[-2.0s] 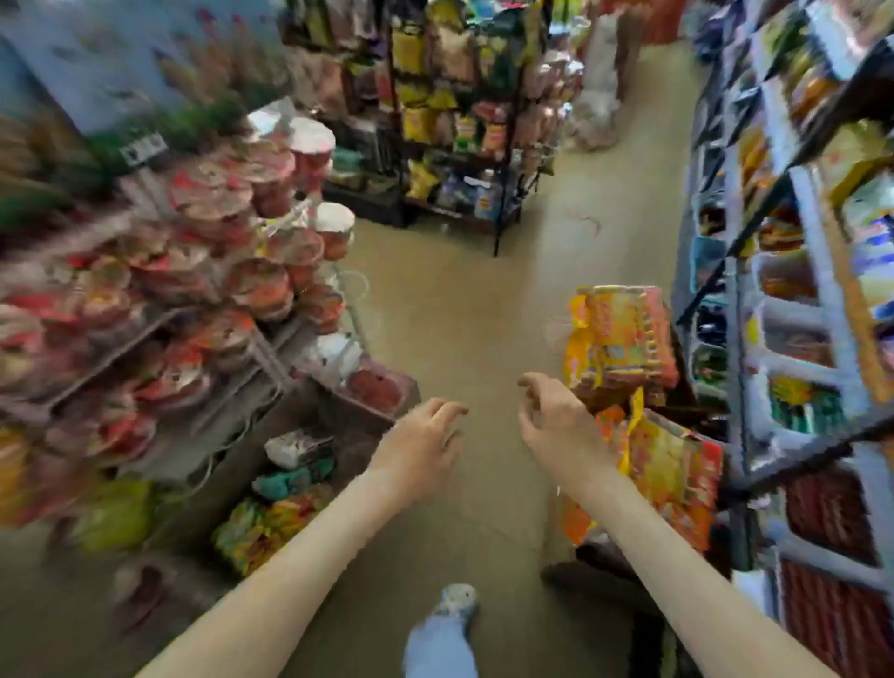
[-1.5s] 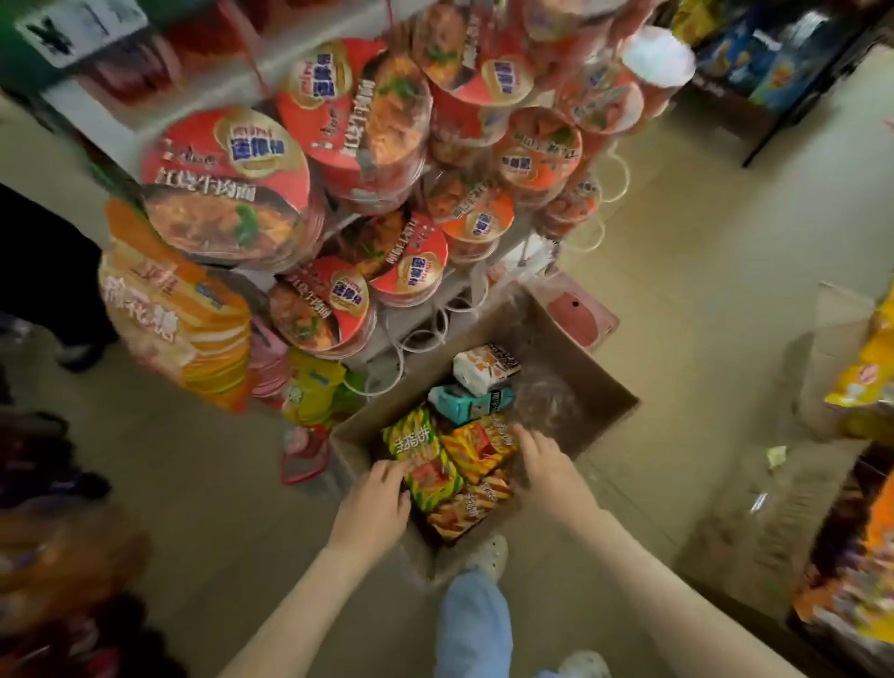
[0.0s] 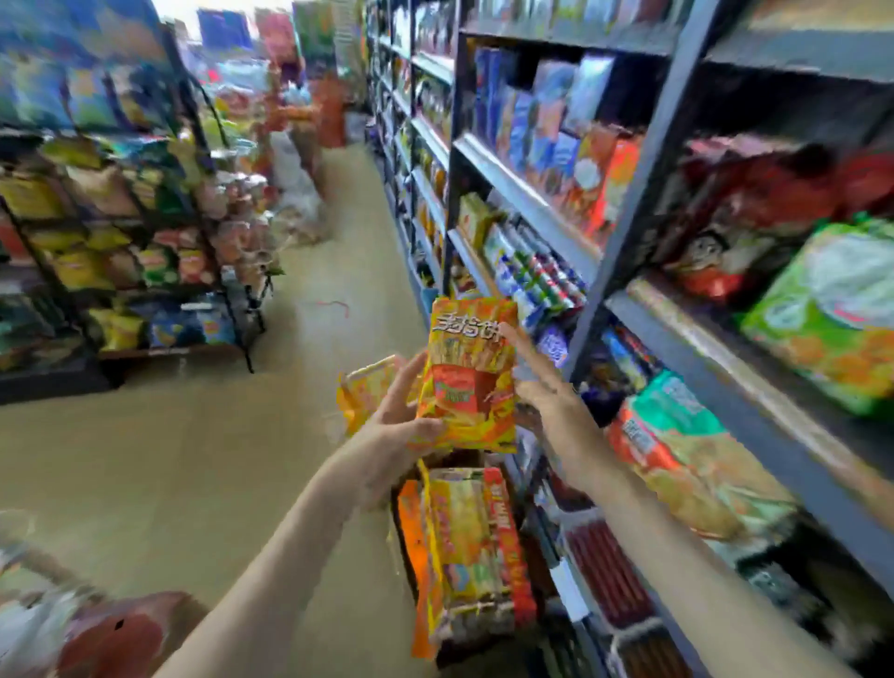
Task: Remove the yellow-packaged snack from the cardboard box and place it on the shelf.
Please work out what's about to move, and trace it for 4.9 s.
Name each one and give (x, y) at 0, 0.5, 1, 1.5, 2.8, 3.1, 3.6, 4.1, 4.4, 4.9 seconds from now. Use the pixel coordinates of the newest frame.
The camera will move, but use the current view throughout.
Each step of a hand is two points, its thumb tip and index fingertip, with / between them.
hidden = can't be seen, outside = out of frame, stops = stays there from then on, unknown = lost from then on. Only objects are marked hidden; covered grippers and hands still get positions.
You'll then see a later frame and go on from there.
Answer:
yellow-orange striped biscuit pack: (469, 375) (811, 438) outside outside hidden hidden hidden hidden hidden hidden
green-yellow striped biscuit pack: outside outside outside outside outside outside outside outside outside (324, 638)

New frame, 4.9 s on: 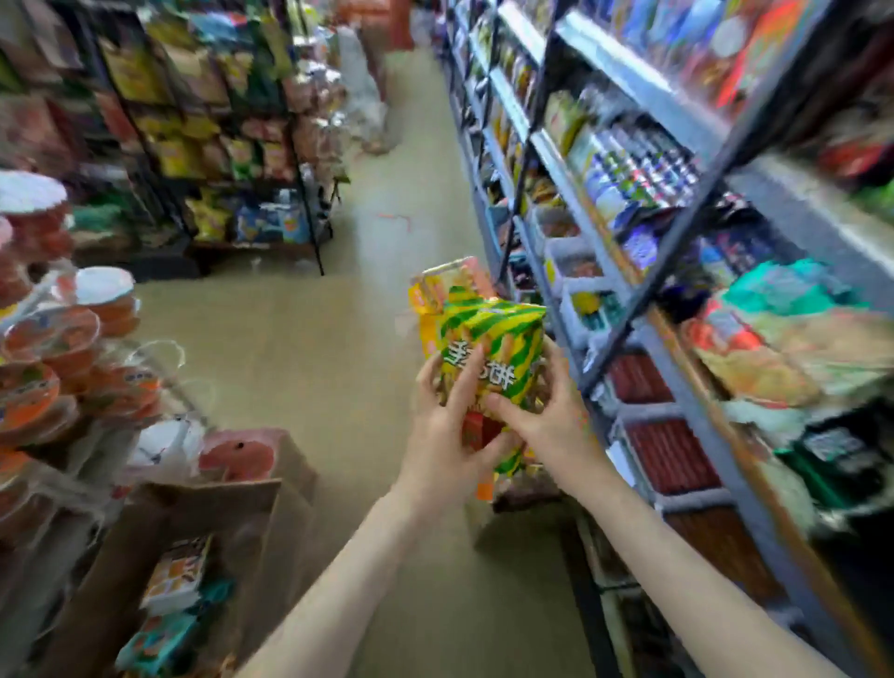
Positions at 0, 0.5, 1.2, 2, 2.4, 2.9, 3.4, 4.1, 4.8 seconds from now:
green-yellow striped biscuit pack: (489, 377) outside outside outside stops
red-yellow striped biscuit pack: outside outside outside outside outside outside (239, 656) (166, 614) (466, 427)
left hand: (515, 428)/(480, 337) outside outside outside (468, 517)/(461, 488) (176, 677)/(176, 650) outside/(248, 646) (181, 612)/(133, 603) (442, 409)/(445, 377)
right hand: (482, 403)/(518, 337) outside outside outside (522, 469)/(520, 413) (244, 672)/(215, 610) (235, 628)/(238, 605) (205, 611)/(207, 572) (442, 458)/(479, 374)

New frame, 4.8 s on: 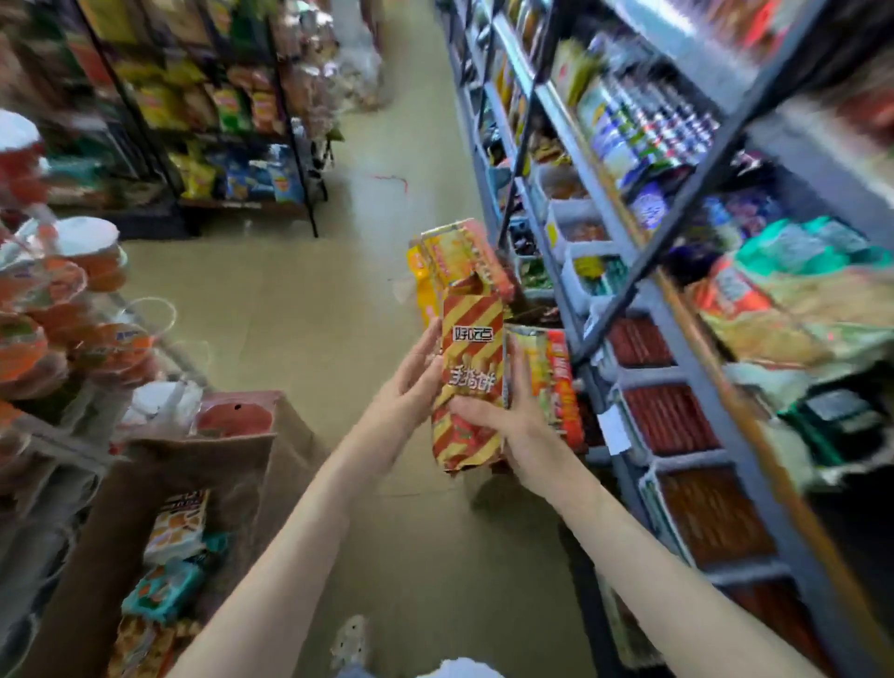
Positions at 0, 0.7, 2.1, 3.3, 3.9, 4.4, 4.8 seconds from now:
red-yellow striped biscuit pack: (471, 380) outside outside hidden hidden hidden hidden
red-yellow striped biscuit pack: (147, 647) (147, 647) (147, 647) (147, 647) (140, 643) (99, 626) (213, 449)
left hand: (446, 363)/(448, 330) outside outside (218, 602)/(215, 573) outside (56, 659)/(33, 635) (212, 480)/(148, 439)
right hand: (446, 410)/(484, 328) outside outside (297, 552)/(273, 499) outside/(136, 644) outside/(90, 608) (203, 520)/(199, 443)

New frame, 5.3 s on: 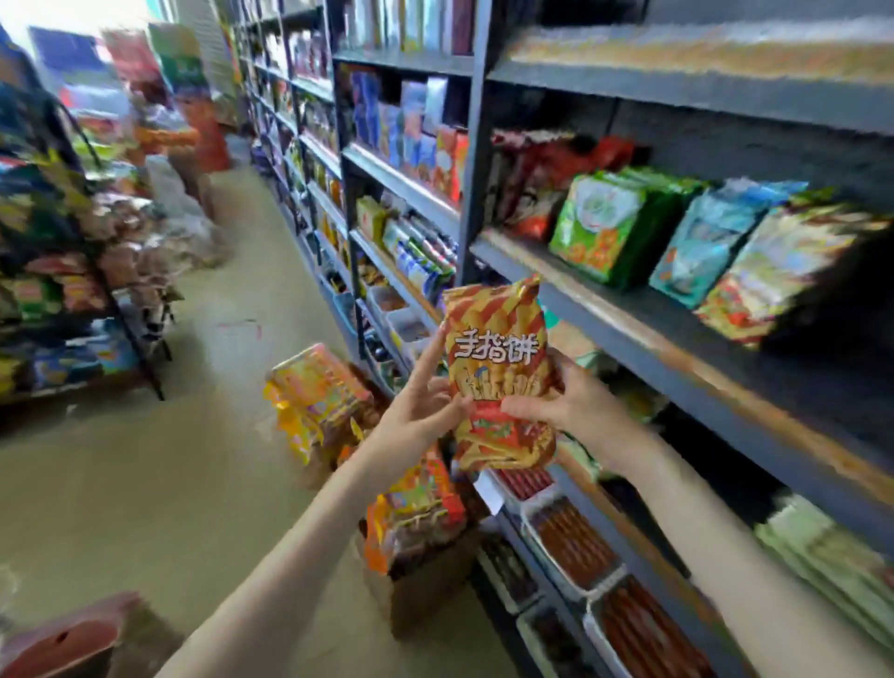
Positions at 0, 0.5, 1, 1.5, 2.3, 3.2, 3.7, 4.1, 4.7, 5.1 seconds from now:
red-yellow striped biscuit pack: (499, 375) (758, 252) (758, 271) (756, 268) hidden hidden hidden hidden (759, 285) (759, 285)
purple and white alphabet biscuit pack: outside outside outside outside outside outside outside (227, 394) (560, 224) (660, 232)
left hand: (468, 402)/(447, 330) (647, 266)/(663, 235) (738, 298)/(753, 267) (729, 289)/(741, 248) (120, 667)/(125, 630) outside outside (222, 414)/(199, 377) (524, 244)/(531, 201) (603, 246)/(620, 195)
right hand: (493, 403)/(506, 352) (720, 291)/(786, 251) (724, 315)/(849, 261) (717, 314)/(847, 260) (214, 576)/(190, 524) outside outside (238, 416)/(251, 381) (561, 251)/(587, 208) (654, 243)/(706, 205)

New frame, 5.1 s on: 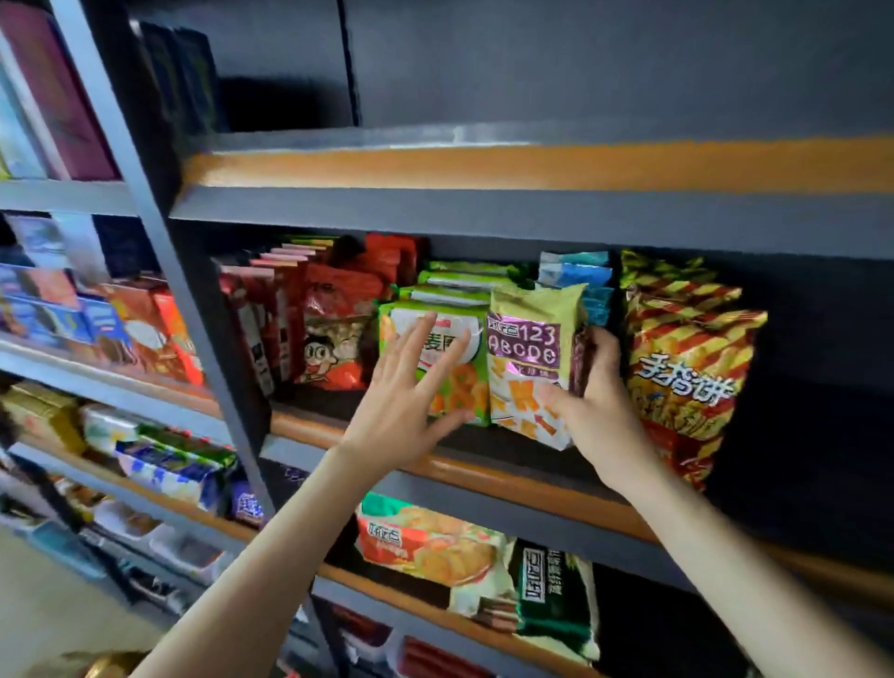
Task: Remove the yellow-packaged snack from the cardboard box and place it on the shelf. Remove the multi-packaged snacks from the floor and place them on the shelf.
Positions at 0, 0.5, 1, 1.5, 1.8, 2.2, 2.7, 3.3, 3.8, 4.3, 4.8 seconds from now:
purple and white alphabet biscuit pack: (535, 365) (531, 374) (535, 370) (557, 367) (564, 365) stops
teal bear biscuit pack: hidden hidden hidden hidden hidden hidden hidden hidden hidden outside (696, 450)
left hand: (472, 403)/(460, 331) (467, 415)/(487, 326) (464, 418)/(464, 317) (457, 417)/(460, 318) (460, 402)/(460, 349) (345, 554)/(343, 512) unknown
right hand: (536, 381)/(568, 318) (513, 415)/(522, 313) (498, 417)/(510, 337) (546, 443)/(534, 363) (505, 421)/(500, 348) (356, 565)/(340, 497) unknown

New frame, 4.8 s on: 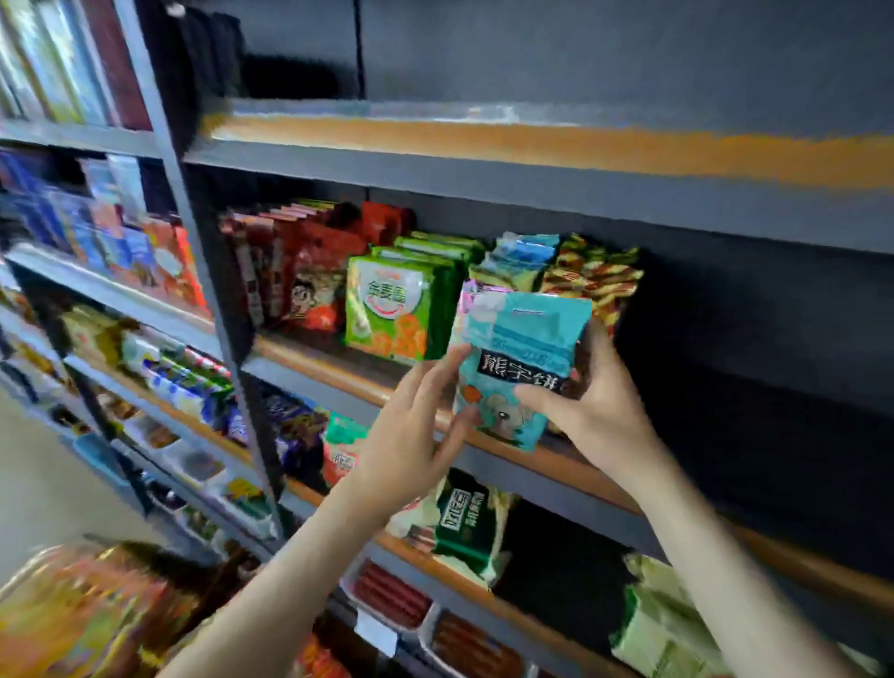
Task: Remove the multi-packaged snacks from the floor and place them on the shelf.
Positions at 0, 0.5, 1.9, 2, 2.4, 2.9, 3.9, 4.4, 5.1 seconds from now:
purple and white alphabet biscuit pack: (475, 296) (475, 296) (342, 305) (330, 298) (365, 316) (460, 330) (478, 347) stops
teal bear biscuit pack: (518, 366) (550, 345) (481, 297) (476, 308) (480, 319) (506, 274) (506, 274) (506, 274) hidden
left hand: (472, 399)/(466, 339) (483, 339)/(494, 276) (342, 313)/(316, 272) (331, 302)/(296, 261) (371, 318)/(344, 280) (469, 306)/(449, 268) (479, 351)/(479, 301) (363, 516)/(363, 479) (335, 645)/(341, 601)
right hand: (509, 386)/(538, 308) (545, 363)/(575, 299) (473, 297)/(516, 256) (469, 309)/(504, 257) (464, 371)/(455, 294) (522, 371)/(598, 278) (548, 384)/(570, 313) (397, 520)/(395, 468) (381, 649)/(390, 596)

